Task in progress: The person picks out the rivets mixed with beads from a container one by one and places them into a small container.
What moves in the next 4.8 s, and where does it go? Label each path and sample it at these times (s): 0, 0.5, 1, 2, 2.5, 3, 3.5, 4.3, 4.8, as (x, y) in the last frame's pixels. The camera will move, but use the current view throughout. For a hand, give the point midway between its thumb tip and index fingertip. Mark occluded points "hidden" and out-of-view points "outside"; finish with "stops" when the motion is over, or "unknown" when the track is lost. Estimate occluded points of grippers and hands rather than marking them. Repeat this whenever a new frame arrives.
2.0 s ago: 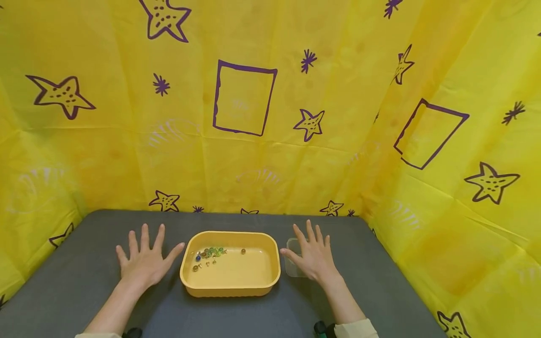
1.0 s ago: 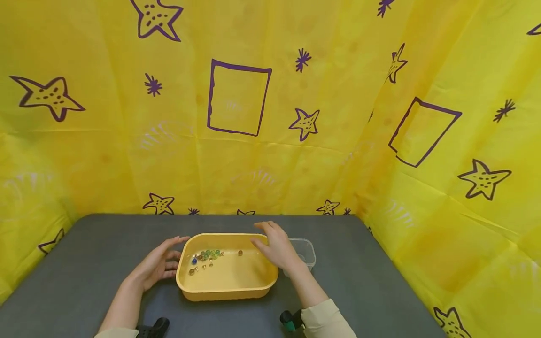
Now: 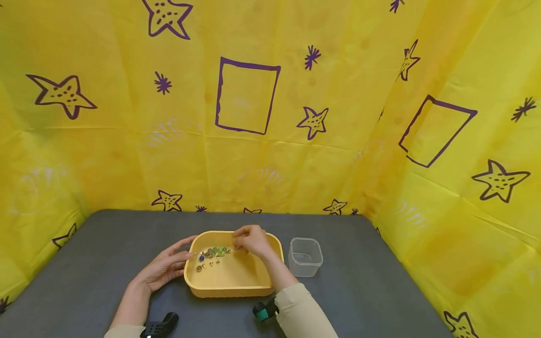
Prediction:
small gold metal rivet: (229, 252) (229, 252) (229, 252) (230, 253) (231, 253) (230, 253) (231, 249) (240, 239) (254, 230)
right hand: (228, 241) (227, 248) (224, 253) (226, 256) (227, 257) (226, 255) (227, 251) (235, 238) (251, 226)

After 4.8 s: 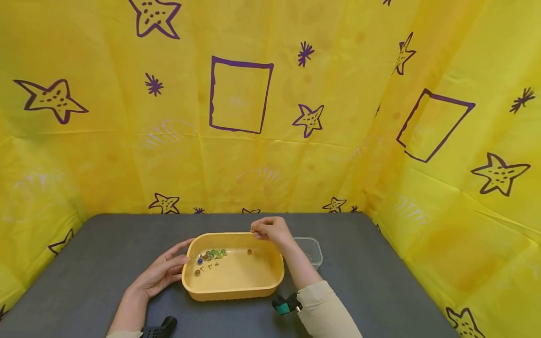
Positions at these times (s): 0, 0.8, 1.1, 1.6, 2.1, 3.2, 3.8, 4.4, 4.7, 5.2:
small gold metal rivet: (251, 231) (290, 231) (297, 234) (303, 239) (304, 239) (301, 239) hidden hidden hidden hidden
right hand: (248, 227) (288, 227) (296, 232) (301, 238) (302, 239) (300, 237) (292, 236) (281, 233) (272, 232) (252, 234)

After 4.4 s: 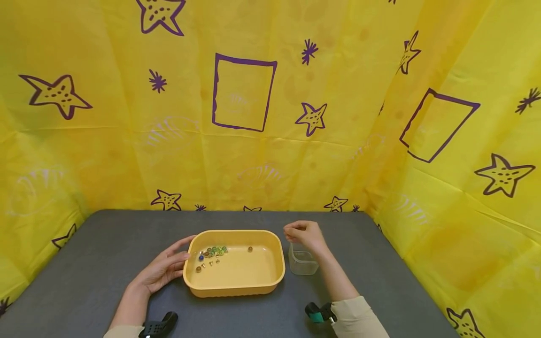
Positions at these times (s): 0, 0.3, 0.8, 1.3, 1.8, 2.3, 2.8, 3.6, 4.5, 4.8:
right hand: (282, 231) (274, 230) (253, 232) (235, 236) (225, 244) (224, 251) (223, 253) stops

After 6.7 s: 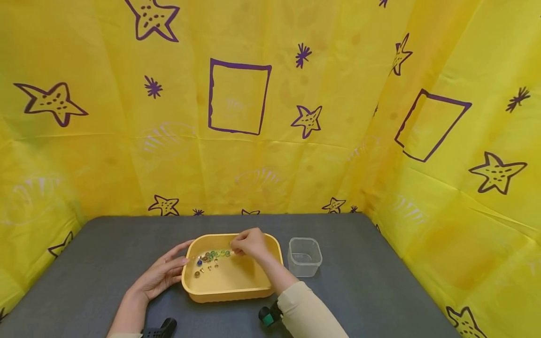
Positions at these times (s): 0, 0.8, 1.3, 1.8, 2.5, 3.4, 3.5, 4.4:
small gold metal rivet: (231, 245) (249, 237) (258, 234) (270, 234) (286, 235) (301, 242) (303, 243) (307, 245)
right hand: (227, 248) (244, 240) (255, 237) (268, 237) (284, 240) (300, 245) (301, 246) (305, 247)

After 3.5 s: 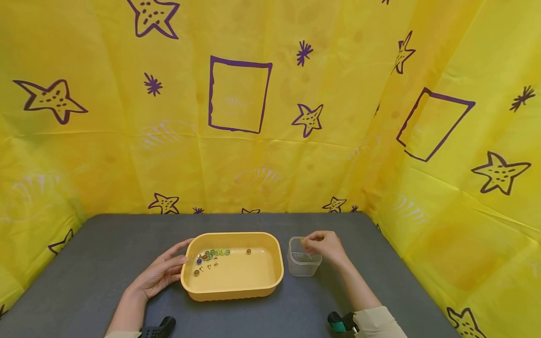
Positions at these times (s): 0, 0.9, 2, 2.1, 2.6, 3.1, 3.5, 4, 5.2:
small gold metal rivet: (303, 242) (308, 245) (298, 256) stops
right hand: (301, 245) (305, 246) (305, 246) (304, 246) (295, 245) (280, 245) (268, 246) (246, 252) (209, 255)

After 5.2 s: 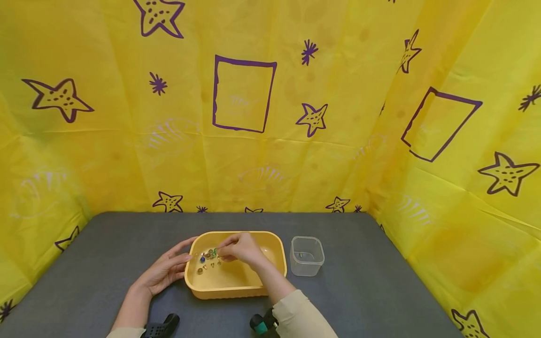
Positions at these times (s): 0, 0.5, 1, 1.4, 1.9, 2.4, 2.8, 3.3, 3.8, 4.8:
small gold metal rivet: (219, 263) (219, 263) (219, 263) (218, 264) (219, 264) (218, 265) (218, 264) (218, 263) (219, 259) (223, 251)
right hand: (212, 253) (211, 254) (212, 259) (212, 262) (213, 265) (213, 266) (213, 266) (213, 264) (214, 261) (219, 252)

